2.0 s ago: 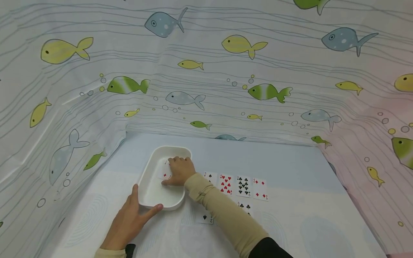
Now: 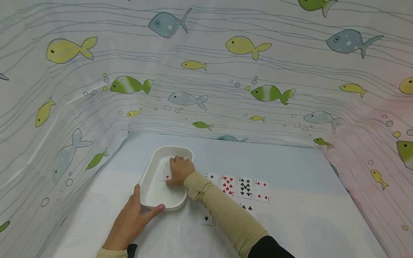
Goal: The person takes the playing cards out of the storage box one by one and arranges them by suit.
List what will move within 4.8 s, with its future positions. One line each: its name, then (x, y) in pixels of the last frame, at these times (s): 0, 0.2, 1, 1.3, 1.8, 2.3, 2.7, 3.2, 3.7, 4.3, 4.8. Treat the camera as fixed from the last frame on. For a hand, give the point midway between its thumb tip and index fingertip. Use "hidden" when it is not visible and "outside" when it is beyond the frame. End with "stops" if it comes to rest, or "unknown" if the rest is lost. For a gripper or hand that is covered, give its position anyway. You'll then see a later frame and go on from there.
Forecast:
two of diamonds playing card: (169, 171) (169, 172) (169, 172) (168, 172) (164, 172) (163, 173) (167, 174) (177, 182) (196, 193) (222, 191) (241, 198)
right hand: (166, 172) (164, 171) (165, 173) (164, 173) (159, 173) (158, 174) (161, 174) (171, 182) (190, 193) (217, 192) (236, 199)

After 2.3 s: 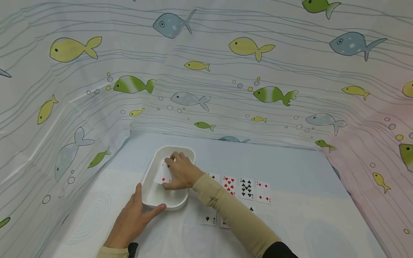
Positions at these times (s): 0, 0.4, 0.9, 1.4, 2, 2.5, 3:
two of diamonds playing card: (165, 173) (169, 174) (179, 181) (198, 192) (224, 191) (243, 198) (258, 210)
right hand: (160, 173) (163, 174) (173, 181) (192, 193) (219, 192) (238, 199) (254, 212)

